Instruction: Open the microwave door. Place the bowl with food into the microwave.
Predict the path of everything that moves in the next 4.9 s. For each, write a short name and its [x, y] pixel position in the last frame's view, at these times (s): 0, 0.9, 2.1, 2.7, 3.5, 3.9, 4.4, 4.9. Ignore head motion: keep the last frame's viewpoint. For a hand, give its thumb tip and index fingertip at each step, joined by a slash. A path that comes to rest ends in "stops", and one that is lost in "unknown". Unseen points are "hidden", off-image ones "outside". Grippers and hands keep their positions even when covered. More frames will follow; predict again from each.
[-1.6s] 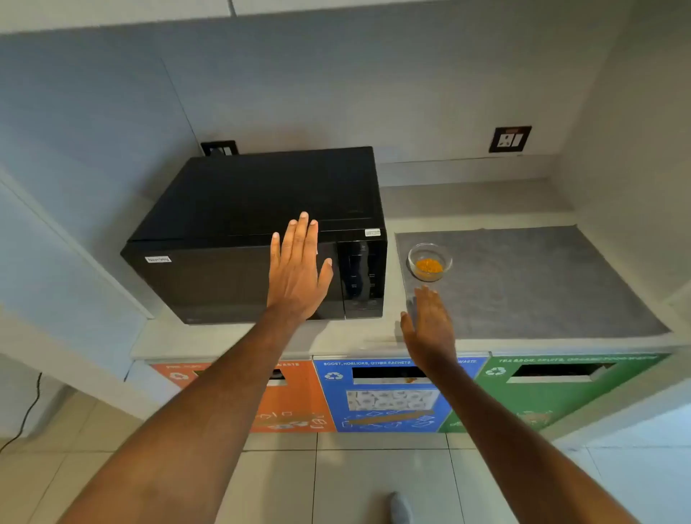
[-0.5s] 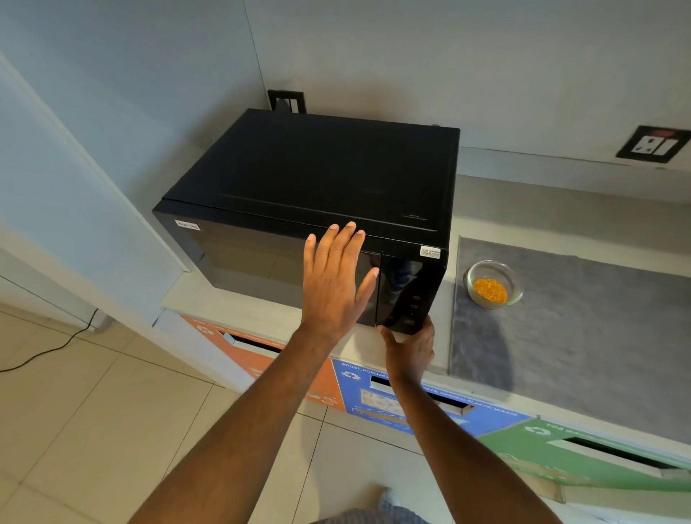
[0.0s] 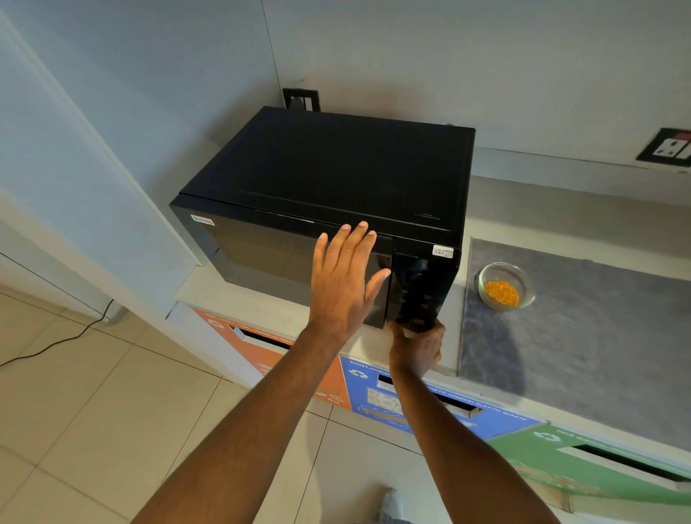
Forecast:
black microwave door: [287, 260] [271, 291] [207, 313] [200, 304] stops
small glass bowl of orange food: [504, 287] [504, 287] [504, 287] [504, 287] [504, 287] [505, 286] [509, 292] [495, 358]
left hand: [383, 265]/[366, 233] [316, 305]/[323, 299] [194, 361]/[148, 319] [374, 390]/[360, 342] [498, 291]/[479, 286] [493, 281]/[485, 272] [493, 288]/[489, 276] [479, 350]/[482, 332]
right hand: [395, 323]/[429, 321] [416, 283]/[438, 250] [401, 302]/[433, 256] [437, 356]/[460, 329] [530, 302]/[545, 295] [528, 293]/[524, 288] [534, 300]/[526, 292] [521, 366]/[517, 359]

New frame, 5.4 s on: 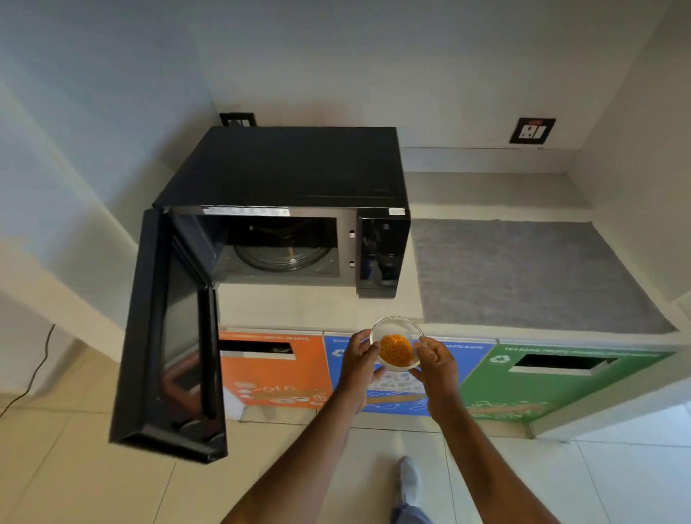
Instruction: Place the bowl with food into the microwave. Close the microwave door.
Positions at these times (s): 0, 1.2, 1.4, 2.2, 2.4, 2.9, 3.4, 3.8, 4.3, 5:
black microwave door: [178, 333] [178, 333] [178, 333] [178, 333] [178, 333] [178, 333] [178, 333] [178, 333] [204, 325] [259, 269]
small glass bowl of orange food: [396, 344] [280, 239] [277, 236] [275, 234] [275, 233] [274, 233] [274, 233] [274, 233] [274, 233] hidden
left hand: [379, 345]/[376, 333] [265, 243]/[265, 235] [263, 236]/[265, 231] [267, 233]/[267, 228] [267, 234]/[267, 229] [266, 254]/[256, 248] [274, 296]/[260, 282] [236, 274]/[197, 249] [241, 279]/[198, 261] [323, 242]/[306, 217]
right hand: [417, 346]/[413, 344] [299, 238]/[299, 233] [296, 237]/[294, 225] [294, 227]/[293, 225] [295, 226]/[293, 225] [302, 243]/[307, 240] [323, 273]/[332, 260] [347, 233]/[359, 211] [356, 244]/[375, 212] [363, 235]/[377, 211]

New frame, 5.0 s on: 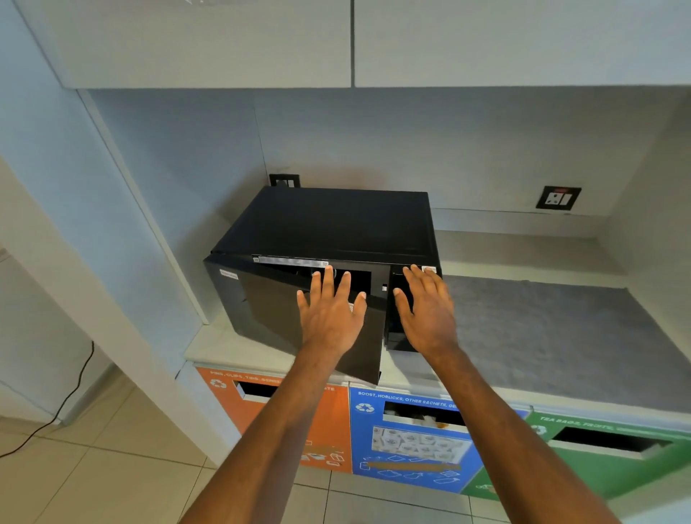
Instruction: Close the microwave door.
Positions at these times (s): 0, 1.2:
black microwave door: [292, 314] [299, 300]
left hand: [361, 293]/[346, 270] [376, 281]/[369, 254]

